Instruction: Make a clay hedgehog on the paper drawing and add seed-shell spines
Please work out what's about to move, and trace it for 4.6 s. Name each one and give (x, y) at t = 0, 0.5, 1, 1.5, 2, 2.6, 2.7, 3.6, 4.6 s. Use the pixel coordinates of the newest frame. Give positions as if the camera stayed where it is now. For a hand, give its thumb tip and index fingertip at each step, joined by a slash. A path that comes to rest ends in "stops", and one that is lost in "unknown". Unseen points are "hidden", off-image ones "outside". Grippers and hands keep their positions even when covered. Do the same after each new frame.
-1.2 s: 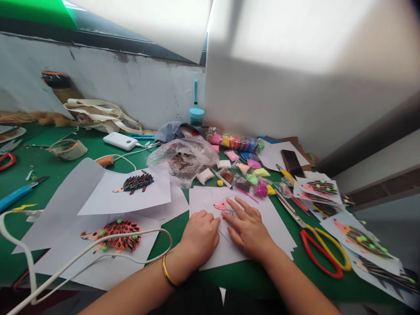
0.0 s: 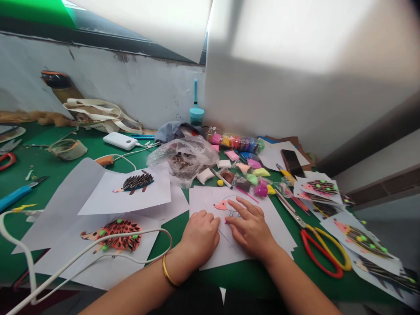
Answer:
small pink clay piece: (226, 221) (228, 222) (234, 213) stops
right hand: (231, 224)/(224, 220) (227, 223)/(229, 222) (237, 211)/(235, 211) (232, 215)/(232, 212) (240, 218)/(232, 215) (239, 219)/(230, 216) (240, 218)/(231, 215) (242, 215)/(233, 209) (240, 220)/(231, 215)

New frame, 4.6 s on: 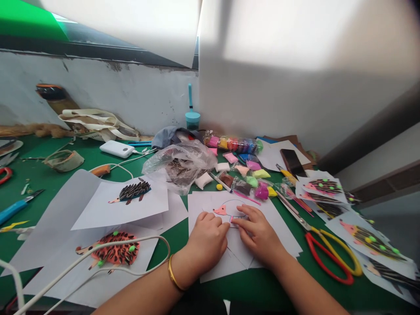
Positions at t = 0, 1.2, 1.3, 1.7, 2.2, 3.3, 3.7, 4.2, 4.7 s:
left hand: (224, 235)/(228, 231) (224, 236)/(227, 233) (224, 236)/(226, 234) (223, 235)/(226, 233) (224, 237)/(231, 222) (223, 237)/(231, 222) (222, 233)/(226, 229) stops

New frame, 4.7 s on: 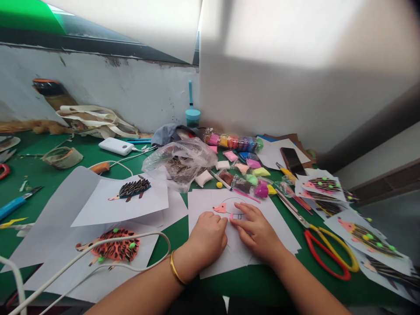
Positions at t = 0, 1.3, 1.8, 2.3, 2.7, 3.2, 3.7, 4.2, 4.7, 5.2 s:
left hand: (222, 232)/(225, 228) (223, 233)/(230, 217) (223, 233)/(229, 217) (224, 233)/(229, 220) (225, 232)/(231, 217) (224, 231)/(230, 220) (221, 228)/(228, 218) (222, 230)/(226, 222) (223, 231)/(228, 221) (224, 231)/(230, 217)
right hand: (242, 226)/(229, 221) (241, 222)/(231, 214) (241, 222)/(231, 214) (240, 223)/(230, 213) (242, 220)/(233, 210) (242, 223)/(231, 217) (240, 227)/(229, 219) (240, 225)/(230, 217) (240, 223)/(230, 214) (241, 221)/(233, 212)

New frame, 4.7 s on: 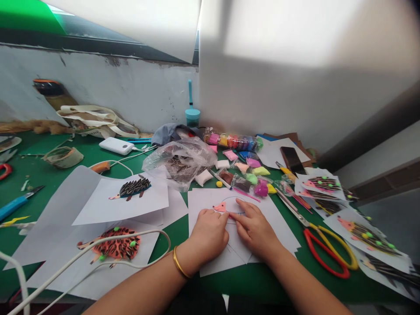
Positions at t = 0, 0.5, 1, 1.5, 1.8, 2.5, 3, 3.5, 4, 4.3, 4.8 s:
small pink clay piece: hidden hidden hidden (234, 219) (234, 223) (242, 223) (250, 213) (246, 218) stops
left hand: (223, 230)/(228, 219) (223, 230)/(230, 216) (224, 230)/(230, 216) (235, 218)/(234, 218) (238, 222)/(231, 210) (232, 221)/(233, 216) (230, 235)/(238, 225) (231, 239)/(238, 228) stops
right hand: (240, 222)/(230, 213) (241, 220)/(232, 211) (241, 223)/(231, 216) (240, 223)/(235, 210) (237, 225)/(233, 221) (244, 221)/(242, 225) (252, 214)/(249, 213) (248, 219)/(246, 219) (249, 220)/(246, 221) (248, 225)/(241, 218) (250, 225)/(243, 220)

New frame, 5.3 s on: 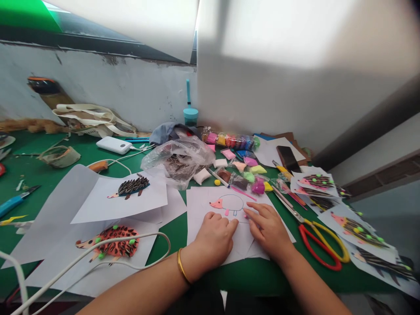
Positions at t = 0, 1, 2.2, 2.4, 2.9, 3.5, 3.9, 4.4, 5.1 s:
small pink clay piece: (246, 216) (243, 215) (235, 213) stops
right hand: (251, 220)/(242, 211) (250, 223)/(242, 216) (239, 211)/(235, 212) (239, 214)/(235, 212) (244, 217)/(236, 212) (244, 216)/(236, 212) (242, 219)/(233, 215) (244, 217)/(235, 212) (243, 220)/(233, 216)

